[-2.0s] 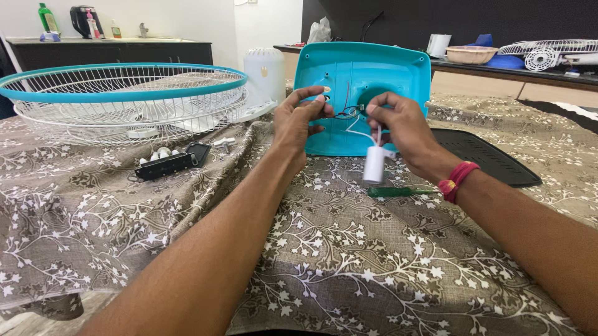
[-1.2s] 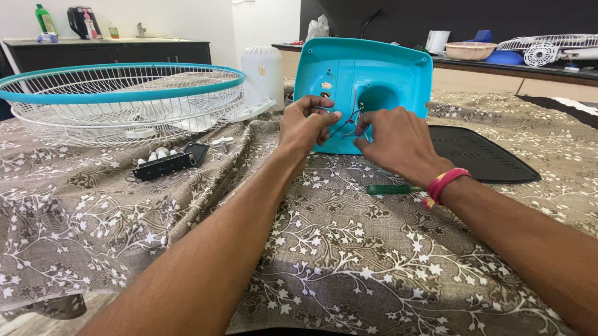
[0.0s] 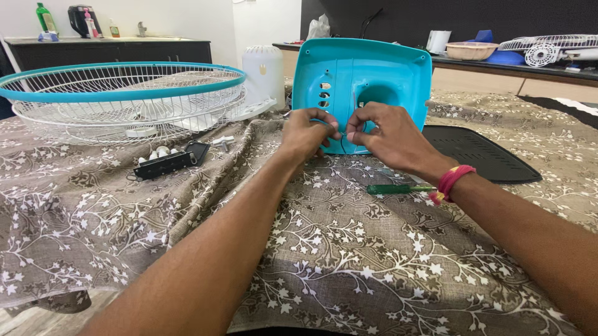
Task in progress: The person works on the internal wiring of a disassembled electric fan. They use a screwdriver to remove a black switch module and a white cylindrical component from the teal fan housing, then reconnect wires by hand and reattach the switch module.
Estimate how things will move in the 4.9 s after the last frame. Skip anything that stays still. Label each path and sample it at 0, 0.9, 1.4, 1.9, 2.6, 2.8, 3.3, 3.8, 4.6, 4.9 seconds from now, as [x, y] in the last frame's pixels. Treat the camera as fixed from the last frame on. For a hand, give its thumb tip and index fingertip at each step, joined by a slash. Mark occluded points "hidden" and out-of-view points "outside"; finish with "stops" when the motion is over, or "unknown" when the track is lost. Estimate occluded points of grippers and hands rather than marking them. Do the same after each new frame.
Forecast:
white cylindrical capacitor: hidden hidden [404, 174] [399, 170] [389, 168] [390, 169] [384, 173] [380, 175] [365, 181] [363, 164]
bunch of thin fan wires: [343, 137] [347, 127] [339, 125] [347, 113] [353, 110] [357, 114] [360, 114] [352, 121] [344, 109] [343, 111]
left hand: [334, 127]/[333, 126] [338, 138]/[338, 124] [325, 125]/[338, 124] [335, 106]/[342, 109] [329, 95]/[337, 97] [331, 94]/[340, 98] [351, 115]/[352, 108] [344, 113]/[346, 115] [337, 101]/[337, 100] [332, 102]/[334, 103]
right hand: [353, 138]/[355, 137] [353, 137]/[348, 140] [341, 133]/[340, 134] [343, 127]/[344, 112] [374, 92]/[366, 99] [376, 93]/[367, 96] [369, 88]/[358, 96] [397, 77]/[366, 90] [346, 162]/[344, 166] [346, 130]/[341, 133]

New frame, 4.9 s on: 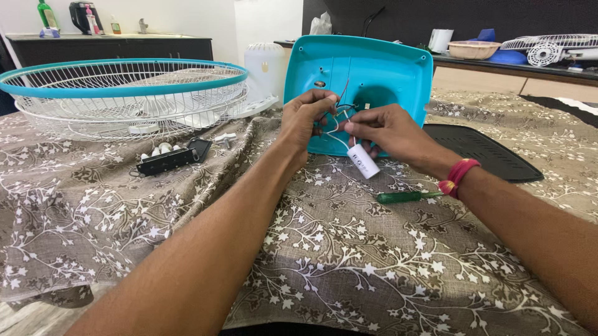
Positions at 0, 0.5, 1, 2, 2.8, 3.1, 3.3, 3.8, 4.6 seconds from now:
white cylindrical capacitor: [363, 161] [374, 155] [372, 158] [376, 166] [382, 167] [380, 169] [380, 169] [359, 164] [357, 164]
left hand: [333, 99]/[335, 100] [346, 111]/[345, 111] [343, 112]/[346, 112] [350, 120]/[350, 126] [351, 124]/[349, 124] [344, 131]/[349, 125] [353, 138]/[353, 126] [341, 128]/[349, 124] [338, 126]/[347, 121]
right hand: [348, 128]/[342, 130] [352, 118]/[351, 127] [351, 122]/[351, 135] [360, 116]/[354, 115] [361, 120]/[362, 121] [361, 123]/[358, 133] [362, 125]/[367, 135] [355, 125]/[353, 133] [353, 129]/[358, 120]

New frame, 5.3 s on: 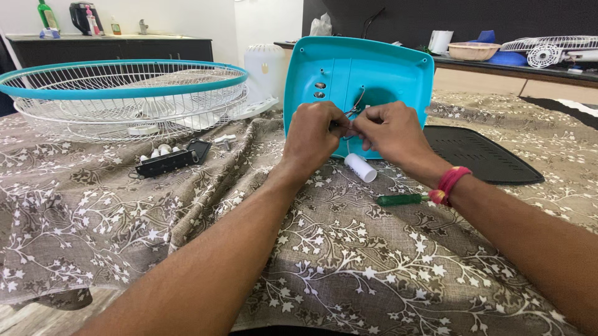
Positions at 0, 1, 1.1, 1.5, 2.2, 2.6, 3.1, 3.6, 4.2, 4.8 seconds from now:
white cylindrical capacitor: [361, 168] [358, 167] [359, 167] [359, 168] [359, 167] [357, 167] [362, 169] [361, 170] [362, 167] [347, 149]
bunch of thin fan wires: [353, 112] [350, 118] [349, 119] [349, 118] [353, 111] [352, 113] [357, 114] [348, 116] [344, 120] [357, 107]
left hand: [342, 127]/[348, 122] [349, 129]/[347, 123] [351, 128]/[349, 122] [350, 129]/[348, 122] [344, 128]/[348, 124] [347, 126]/[346, 122] [348, 132]/[352, 126] [336, 114]/[343, 115] [317, 117]/[319, 118] [349, 112]/[342, 111]
right hand: [357, 122]/[355, 133] [355, 127]/[355, 117] [356, 129]/[355, 120] [357, 127]/[359, 121] [360, 123]/[367, 131] [355, 132]/[360, 126] [362, 120]/[358, 132] [356, 137]/[351, 134] [353, 118]/[348, 121] [370, 98]/[363, 101]

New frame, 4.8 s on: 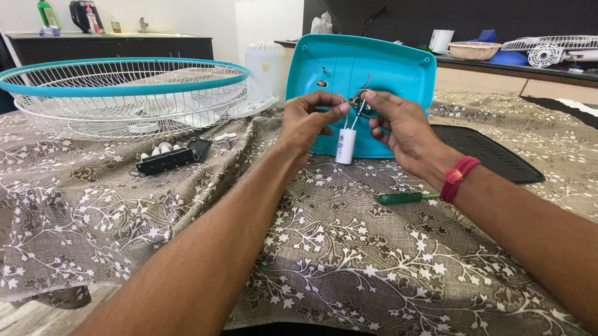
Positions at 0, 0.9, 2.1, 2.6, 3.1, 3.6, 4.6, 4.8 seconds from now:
bunch of thin fan wires: [356, 105] [350, 116] [351, 117] [350, 118] [350, 118] [347, 116] [342, 119] [336, 122]
left hand: [347, 109]/[341, 109] [343, 108]/[343, 108] [341, 113]/[342, 109] [341, 112]/[342, 110] [336, 109]/[336, 106] [339, 93]/[332, 98] [318, 95]/[328, 105] [314, 97]/[323, 107]
right hand: [369, 96]/[362, 98] [360, 105]/[357, 106] [360, 107]/[376, 104] [359, 108]/[375, 105] [366, 106]/[371, 105] [366, 106]/[363, 103] [362, 125]/[358, 114] [357, 144]/[346, 134]

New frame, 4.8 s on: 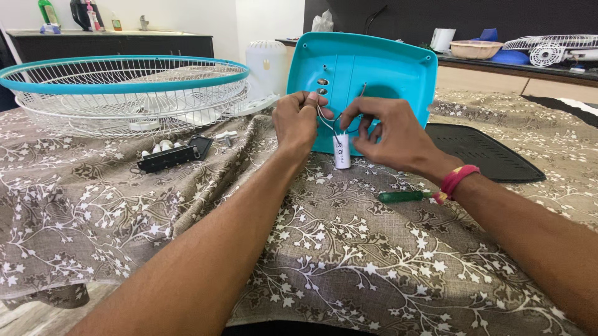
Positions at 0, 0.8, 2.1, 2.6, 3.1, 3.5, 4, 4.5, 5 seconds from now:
white cylindrical capacitor: [342, 151] [383, 178] stops
bunch of thin fan wires: [336, 119] [357, 114] [350, 109] [349, 112] [348, 115] [347, 119] [342, 119] [338, 116] [350, 120]
left hand: [315, 93]/[324, 103] [341, 144]/[350, 147] [326, 92]/[327, 91] [327, 92]/[329, 87] [320, 96]/[328, 95] [323, 87]/[333, 91] [316, 87]/[330, 96] [319, 87]/[331, 95] [225, 105]/[226, 102]
right hand: [358, 140]/[347, 130] [382, 75]/[377, 75] [369, 90]/[365, 85] [364, 100]/[364, 90] [366, 96]/[363, 95] [359, 98]/[353, 99] [339, 127]/[339, 118] [340, 125]/[343, 120] [345, 113]/[347, 112]

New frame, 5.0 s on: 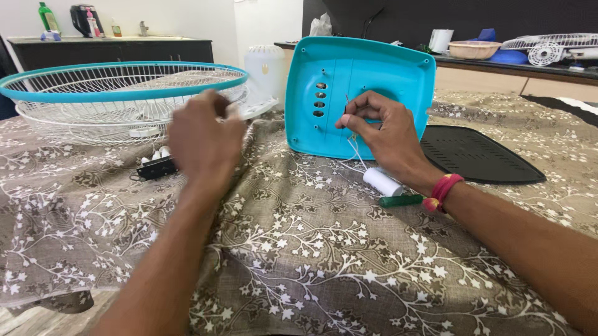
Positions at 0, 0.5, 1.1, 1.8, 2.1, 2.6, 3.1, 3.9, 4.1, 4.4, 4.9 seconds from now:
black switch module with white buttons: [157, 165] [180, 155] [318, 110] [317, 115] [306, 122] [307, 129] [318, 126] [328, 107] [327, 111] [331, 108] [325, 105]
bunch of thin fan wires: [349, 126] [346, 125] [355, 121] [358, 122] [354, 121] [351, 121] [355, 115] [353, 120] [355, 129] stops
left hand: [226, 113]/[227, 110] [173, 169]/[168, 149] [323, 96]/[308, 95] [307, 95]/[324, 105] [293, 101]/[322, 108] [301, 107]/[320, 118] [322, 111]/[326, 114] [320, 98]/[340, 107] [324, 107]/[339, 111] [338, 109]/[336, 104] [327, 98]/[331, 101]
right hand: [345, 119]/[347, 117] [342, 126]/[343, 122] [358, 111]/[356, 114] [345, 133]/[344, 126] [347, 127]/[344, 125] [346, 129]/[350, 108] [351, 118]/[353, 108] stops

